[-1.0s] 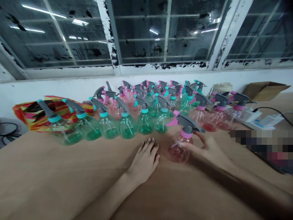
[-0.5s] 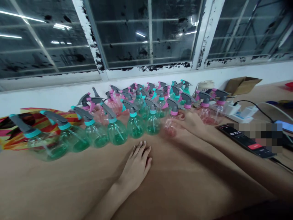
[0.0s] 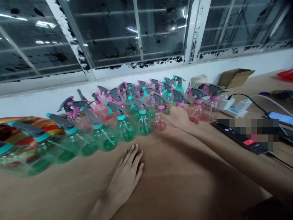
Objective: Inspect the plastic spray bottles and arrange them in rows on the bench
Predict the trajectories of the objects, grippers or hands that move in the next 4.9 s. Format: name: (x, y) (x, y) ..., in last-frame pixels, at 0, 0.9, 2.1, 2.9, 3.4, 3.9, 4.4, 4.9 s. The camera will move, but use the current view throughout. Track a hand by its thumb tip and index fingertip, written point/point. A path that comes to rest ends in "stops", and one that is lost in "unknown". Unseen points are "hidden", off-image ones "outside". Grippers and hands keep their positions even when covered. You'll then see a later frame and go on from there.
pink spray bottle: (179, 106) (177, 113) (173, 164) (162, 157) (157, 152) stops
right hand: (158, 113)/(164, 108) (175, 113)/(182, 107) (177, 168)/(171, 129) (158, 146)/(163, 146) (153, 146)/(159, 144) (145, 141)/(144, 143) (146, 140)/(144, 140) (146, 140)/(151, 144)

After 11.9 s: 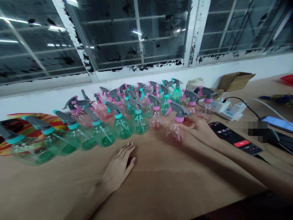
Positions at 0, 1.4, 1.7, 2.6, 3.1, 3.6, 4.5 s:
pink spray bottle: (176, 127) (172, 114) stops
pink spray bottle: (190, 109) (190, 109) (190, 113) (146, 160) (137, 163) (135, 159) (135, 159)
right hand: (177, 125)/(178, 120) (189, 107)/(195, 103) (189, 109)/(194, 108) (140, 167)/(147, 150) (134, 163)/(130, 134) (132, 151)/(121, 145) (127, 145)/(133, 151)

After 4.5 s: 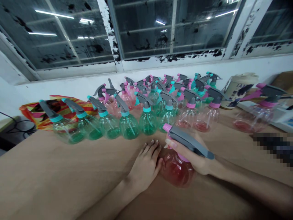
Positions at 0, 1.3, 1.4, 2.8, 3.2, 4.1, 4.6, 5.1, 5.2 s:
right hand: (167, 142)/(172, 150) (165, 142)/(169, 148) (165, 141)/(173, 149) (169, 147)/(164, 141) (175, 147)/(171, 147) (170, 145)/(163, 139) (169, 145)/(168, 144) (171, 146)/(170, 145) (170, 146)/(166, 141)

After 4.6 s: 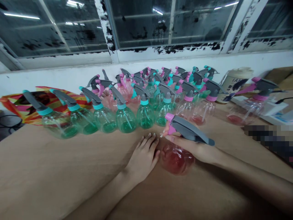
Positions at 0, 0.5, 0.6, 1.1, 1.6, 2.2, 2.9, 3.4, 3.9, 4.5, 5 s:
pink spray bottle: (179, 150) (179, 150) (179, 150) (178, 149) (178, 150) (179, 151) (181, 150) (234, 126) (229, 108) (225, 106) (225, 106)
pink spray bottle: (249, 107) (249, 107) (249, 107) (249, 107) (249, 107) (249, 107) (249, 107) (249, 107) (249, 107) (249, 103) (241, 103)
left hand: (158, 151)/(159, 141) (158, 151)/(159, 141) (158, 151)/(159, 140) (158, 151)/(160, 141) (158, 151)/(159, 140) (158, 151)/(159, 140) (156, 150)/(158, 140) (156, 148)/(158, 138) (155, 144)/(158, 133) (157, 143)/(157, 135) unknown
right hand: (167, 137)/(166, 136) (168, 138)/(168, 137) (168, 138)/(164, 133) (167, 136)/(161, 130) (164, 137)/(167, 138) (165, 137)/(163, 134) (179, 158)/(180, 137) (236, 130)/(236, 121) (229, 106)/(234, 99) (263, 100)/(259, 103) (250, 93)/(250, 90)

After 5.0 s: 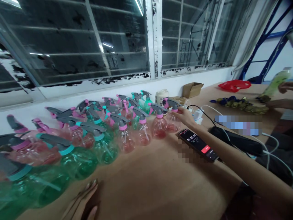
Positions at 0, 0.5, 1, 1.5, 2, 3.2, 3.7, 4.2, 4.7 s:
pink spray bottle: (173, 119) (170, 138) (106, 198) (103, 206) (100, 208) (93, 212) stops
right hand: (172, 112)/(172, 109) (167, 130)/(169, 128) (86, 208)/(98, 196) (84, 219)/(84, 178) (80, 201)/(68, 206) (66, 212)/(52, 206) (73, 207)/(56, 212) (61, 205)/(67, 208) (60, 211)/(61, 199)

